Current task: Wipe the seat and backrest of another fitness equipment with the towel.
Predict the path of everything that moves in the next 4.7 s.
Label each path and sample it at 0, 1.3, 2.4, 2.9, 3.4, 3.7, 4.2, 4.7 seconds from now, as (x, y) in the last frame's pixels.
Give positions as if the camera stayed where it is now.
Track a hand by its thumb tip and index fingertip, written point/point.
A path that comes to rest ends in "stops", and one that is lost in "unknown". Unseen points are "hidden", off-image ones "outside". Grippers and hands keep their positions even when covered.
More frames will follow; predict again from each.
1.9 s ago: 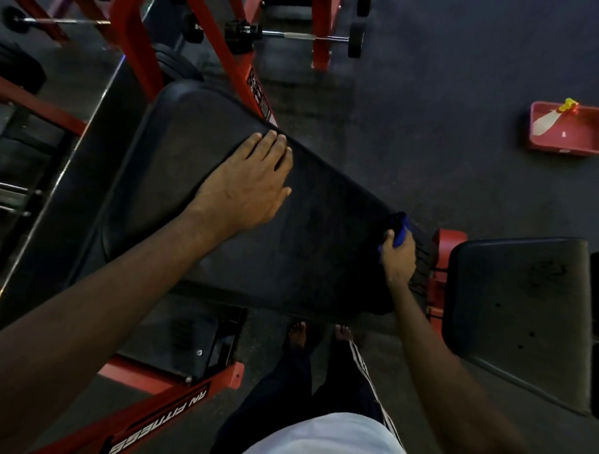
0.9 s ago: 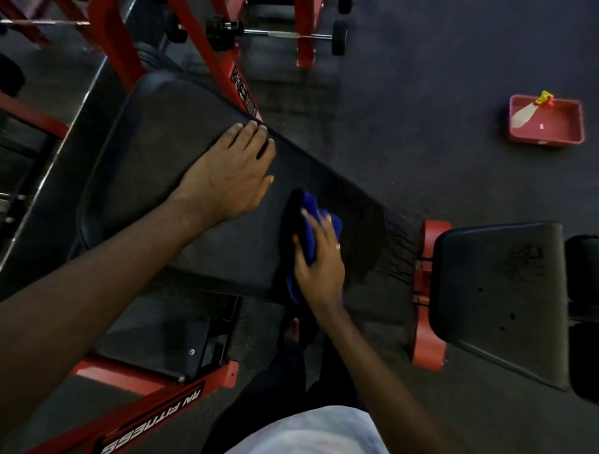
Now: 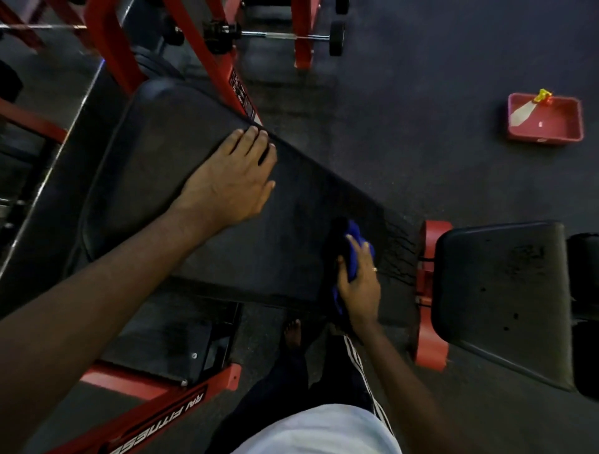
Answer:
blue towel: (352, 260) (361, 196) (275, 261) (270, 254) (347, 245) (338, 200) (358, 217) (363, 269)
left hand: (270, 179)/(265, 140) (300, 193)/(297, 162) (229, 183)/(229, 148) (221, 176)/(216, 141) (290, 217)/(293, 188) (295, 214)/(296, 184) (304, 214)/(303, 181) (324, 217)/(325, 191)
right hand: (345, 257)/(355, 237) (358, 176)/(359, 190) (248, 250)/(250, 216) (239, 248)/(241, 209) (338, 226)/(350, 205) (330, 194)/(338, 174) (353, 206)/(366, 190) (352, 265)/(367, 244)

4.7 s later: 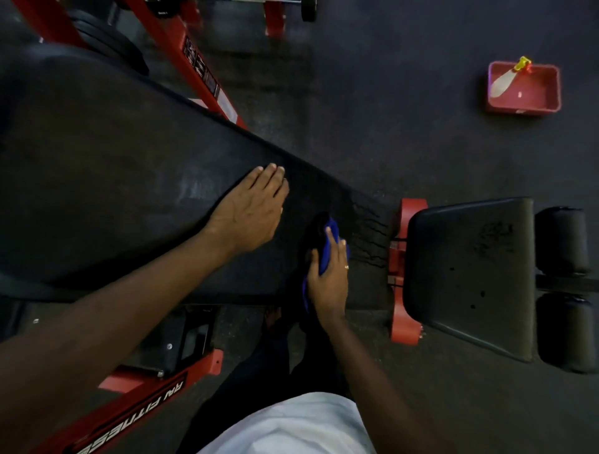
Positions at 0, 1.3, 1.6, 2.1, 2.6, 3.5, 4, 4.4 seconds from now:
blue towel: (326, 256) (333, 258) (350, 198) (317, 196) (281, 145) (351, 194) (342, 254) (361, 251)
left hand: (277, 205)/(278, 175) (287, 208)/(282, 172) (286, 208)/(282, 173) (285, 208)/(283, 172) (285, 209)/(281, 179) (316, 210)/(322, 187) (326, 213)/(332, 189) (327, 215)/(337, 197)
right hand: (314, 253)/(330, 230) (325, 252)/(337, 233) (344, 192)/(351, 189) (308, 189)/(315, 173) (277, 142)/(281, 134) (349, 183)/(352, 186) (333, 249)/(342, 233) (359, 243)/(366, 238)

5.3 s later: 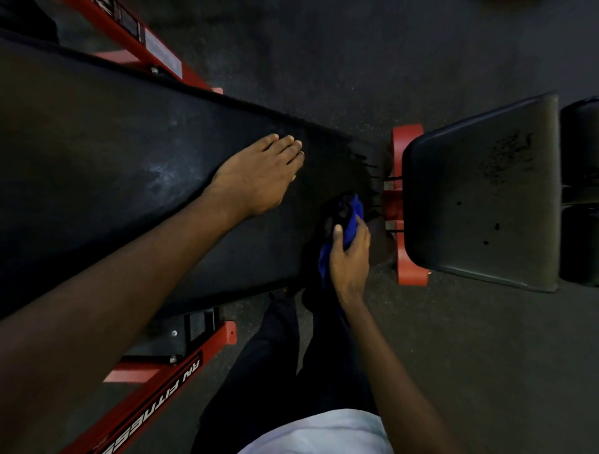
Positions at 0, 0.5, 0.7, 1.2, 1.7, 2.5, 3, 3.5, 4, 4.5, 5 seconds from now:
blue towel: (344, 232) (367, 151) (356, 158) (369, 149) (340, 163) (370, 163) (368, 201) (364, 147) (386, 144) (365, 225) (378, 243)
left hand: (293, 171)/(303, 143) (293, 171)/(304, 142) (293, 170)/(304, 143) (306, 182)/(305, 142) (324, 169)/(328, 131) (337, 171)/(349, 145) stops
right hand: (335, 228)/(351, 213) (361, 151)/(369, 148) (353, 152)/(359, 147) (365, 150)/(373, 146) (334, 164)/(342, 148) (365, 165)/(373, 158) (360, 198)/(371, 189) (360, 136)/(363, 132) (380, 146)/(385, 146) (357, 226)/(367, 214) (368, 241)/(375, 236)

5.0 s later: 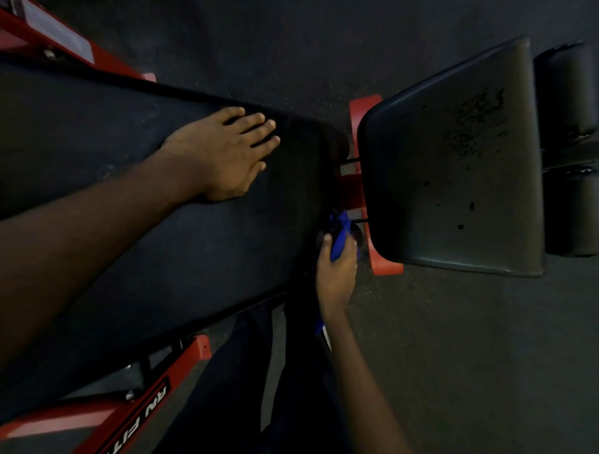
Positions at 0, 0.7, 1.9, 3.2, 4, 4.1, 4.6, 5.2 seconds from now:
blue towel: (338, 242) (305, 185) (328, 177) (321, 216) (494, 162) (490, 128) (457, 192) (415, 195)
left hand: (268, 163)/(284, 129) (267, 161)/(282, 127) (298, 233)/(292, 190) (303, 232)/(300, 188) (393, 190)/(383, 170) (388, 191)/(382, 169) (379, 208)/(381, 174) (355, 174)/(351, 167)
right hand: (325, 241)/(335, 234) (293, 167)/(304, 150) (325, 156)/(331, 151) (312, 209)/(318, 204) (459, 156)/(469, 121) (457, 124)/(471, 89) (438, 200)/(428, 160) (384, 211)/(369, 187)

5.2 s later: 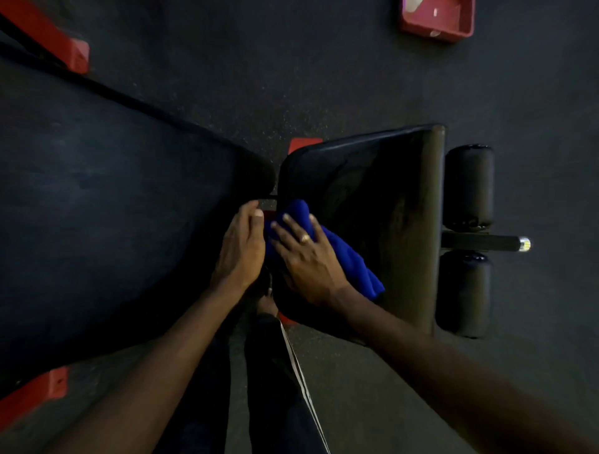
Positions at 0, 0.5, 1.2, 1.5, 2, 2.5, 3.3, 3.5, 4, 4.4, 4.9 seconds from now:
blue towel: (323, 249) (384, 152) (408, 160) (422, 226) (424, 250) (353, 216) (425, 184) (429, 279) (341, 297) (364, 308) (344, 242)
left hand: (258, 213)/(260, 204) (317, 235)/(309, 204) (301, 224)/(299, 202) (312, 230)/(309, 199) (312, 229)/(308, 201) (284, 201)/(288, 193) (324, 230)/(324, 201) (320, 225)/(323, 200) (324, 214)/(325, 204) (313, 199)/(323, 204) (278, 207)/(279, 199)
right hand: (288, 260)/(279, 230) (354, 147)/(364, 128) (370, 155)/(385, 128) (394, 213)/(414, 182) (397, 237)/(421, 209) (323, 227)/(324, 183) (400, 176)/(420, 148) (406, 272)/(432, 242) (283, 284)/(274, 256) (343, 311)/(323, 275) (319, 264)/(306, 223)

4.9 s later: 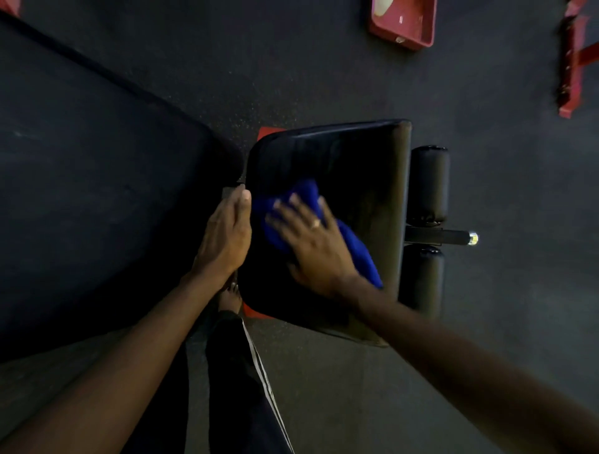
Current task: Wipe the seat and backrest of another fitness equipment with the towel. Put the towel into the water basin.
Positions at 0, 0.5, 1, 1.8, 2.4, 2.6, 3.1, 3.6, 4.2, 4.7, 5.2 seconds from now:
blue towel: (314, 232) (309, 168) (376, 154) (400, 197) (310, 305) (329, 298) (384, 167) (390, 155) (362, 130) (382, 248) (286, 277)
left hand: (247, 193)/(248, 185) (258, 196)/(257, 189) (303, 243)/(279, 200) (308, 240)/(283, 197) (289, 224)/(284, 193) (301, 227)/(284, 195) (298, 221)/(282, 199) (296, 216)/(285, 198) (289, 204)/(286, 190) (299, 215)/(304, 191) (312, 216)/(305, 193)
right hand: (288, 255)/(276, 212) (278, 176)/(280, 140) (348, 150)/(357, 123) (379, 186)/(399, 162) (256, 307)/(244, 281) (287, 304)/(271, 274) (350, 163)/(365, 133) (366, 139)/(384, 117) (338, 129)/(348, 97) (348, 264)/(351, 222) (239, 279)/(225, 256)

